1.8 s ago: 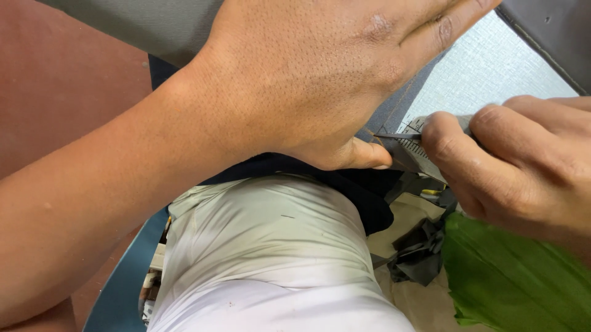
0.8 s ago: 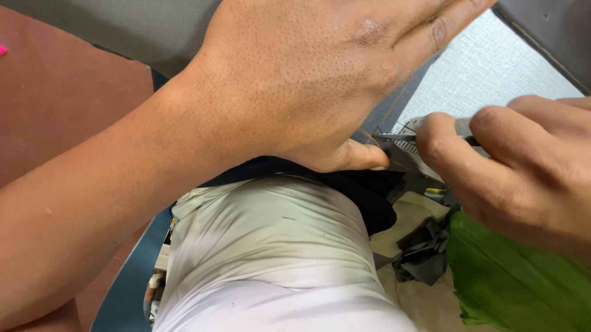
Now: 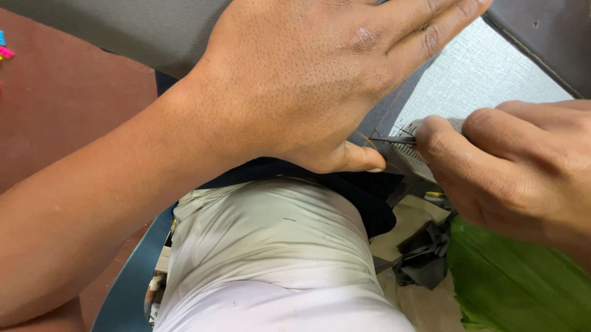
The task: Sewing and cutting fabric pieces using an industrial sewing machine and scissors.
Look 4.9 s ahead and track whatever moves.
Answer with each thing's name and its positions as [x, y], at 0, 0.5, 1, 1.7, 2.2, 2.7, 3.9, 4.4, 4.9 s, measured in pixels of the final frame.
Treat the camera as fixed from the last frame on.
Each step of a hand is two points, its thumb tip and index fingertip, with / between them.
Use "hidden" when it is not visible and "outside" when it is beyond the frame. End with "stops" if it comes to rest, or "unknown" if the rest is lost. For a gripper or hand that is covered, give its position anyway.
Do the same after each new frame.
grey fabric piece: [152, 31] [149, 40] [147, 28] [135, 23] outside hidden [364, 308] outside outside
thin metal seam ripper: [411, 141] [410, 143] [409, 142] [398, 139] [484, 101] hidden hidden hidden hidden
left hand: [375, 171]/[472, 1] [376, 177]/[472, 2] [379, 173]/[474, 0] [388, 170]/[483, 2] [450, 191]/outside unknown
right hand: [449, 124]/[441, 144] [444, 121]/[443, 145] [438, 134]/[436, 146] [471, 138]/[459, 163] [530, 112]/[527, 120] outside [348, 323]/[362, 240] [356, 302]/[327, 264] [337, 241]/[350, 209]

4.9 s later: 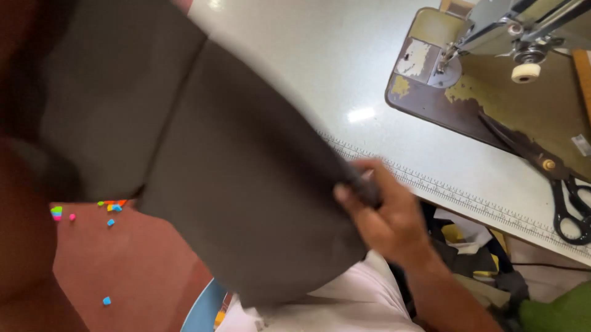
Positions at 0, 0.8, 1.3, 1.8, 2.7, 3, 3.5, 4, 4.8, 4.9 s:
grey fabric piece: [208, 157] [434, 166] [453, 151] [482, 144] [448, 143] [450, 138] [454, 130] [455, 134] [452, 132] [452, 131]
left hand: [41, 98]/[34, 96] [399, 149]/[409, 124] [436, 91]/[436, 59] [465, 104]/[473, 91] [410, 119]/[437, 89] [414, 112]/[441, 82] [419, 103]/[446, 74] [417, 106]/[445, 76] [420, 104]/[443, 75] [421, 102]/[444, 73]
right hand: [342, 192]/[346, 177] [518, 154]/[536, 101] [430, 139]/[433, 115] [433, 140]/[436, 125] [431, 131]/[437, 93] [435, 123]/[442, 86] [443, 113]/[448, 78] stops

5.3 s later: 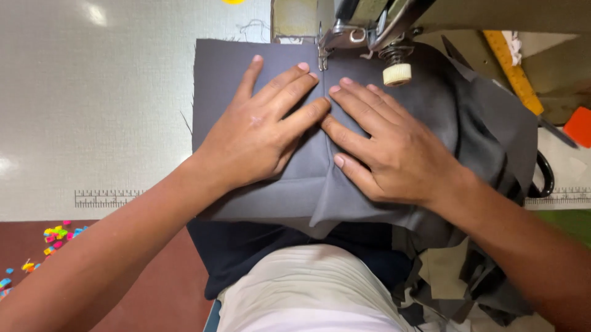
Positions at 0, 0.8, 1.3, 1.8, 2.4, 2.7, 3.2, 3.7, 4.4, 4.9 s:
grey fabric piece: [356, 143] [348, 133] [346, 117] [348, 129] [347, 127] [350, 130] [346, 131] [346, 134] [343, 132] [341, 118]
left hand: [307, 122]/[324, 103] [302, 117]/[322, 97] [302, 122]/[323, 96] [311, 140]/[328, 109] [316, 147]/[330, 108] [316, 151]/[327, 115] [319, 137]/[330, 108] [316, 133]/[326, 114] [319, 101]/[302, 83] [317, 95]/[309, 59]
right hand: [337, 153]/[323, 122] [348, 142]/[330, 112] [353, 136]/[332, 111] [336, 154]/[320, 154] [351, 126]/[344, 112] [355, 128]/[339, 126] [328, 146]/[338, 128] [331, 136]/[333, 123] [334, 147]/[329, 124] [337, 137]/[334, 111]

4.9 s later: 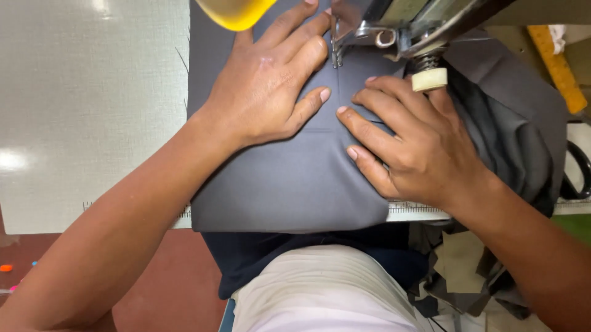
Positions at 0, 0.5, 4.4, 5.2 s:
grey fabric piece: [356, 120] [353, 129] [295, 121] [124, 156]
left hand: [328, 94]/[319, 54] [330, 94]/[316, 68] [296, 274]/[293, 175] [159, 183]/[159, 182]
right hand: [351, 141]/[347, 113] [354, 130]/[351, 102] outside [270, 316]/[270, 299]

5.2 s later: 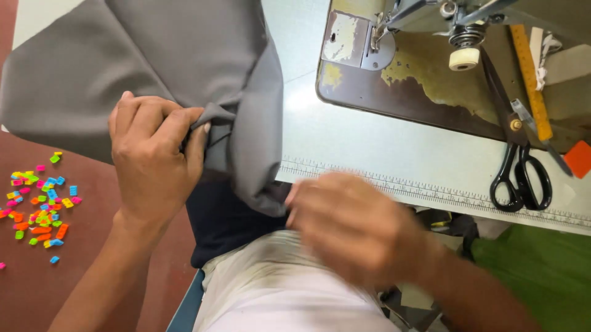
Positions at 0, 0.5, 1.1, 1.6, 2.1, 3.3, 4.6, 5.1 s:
grey fabric piece: [175, 83] [168, 87] [118, 143] [211, 186] [208, 223] [36, 295] [71, 58] [217, 64]
left hand: [198, 119]/[199, 118] [187, 136]/[196, 134] [130, 185]/[162, 187] [145, 261]/[130, 238] [99, 199]/[126, 182] unknown
right hand: [306, 237]/[300, 229] [309, 92]/[345, 104] [233, 194]/[214, 114] [334, 172]/[364, 113] [270, 194]/[250, 181] [120, 317]/[141, 306] [384, 175]/[400, 113] [402, 167]/[402, 149]

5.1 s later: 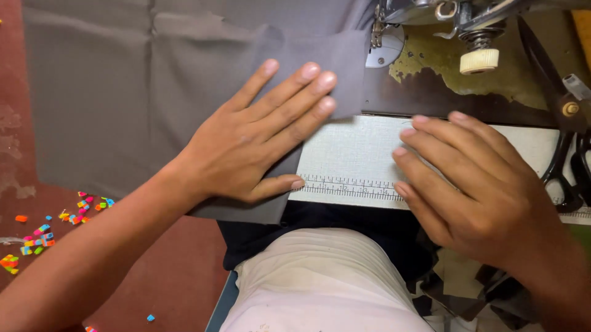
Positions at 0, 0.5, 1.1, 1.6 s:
grey fabric piece: [175, 92] [179, 95] [203, 88] [199, 88]
left hand: [308, 186]/[333, 103] [311, 187]/[321, 112] [378, 147]/[391, 60] [371, 141]/[378, 62]
right hand: [400, 177]/[400, 156] [346, 147]/[340, 95] [394, 41]/[404, 24] [394, 63]/[391, 47]

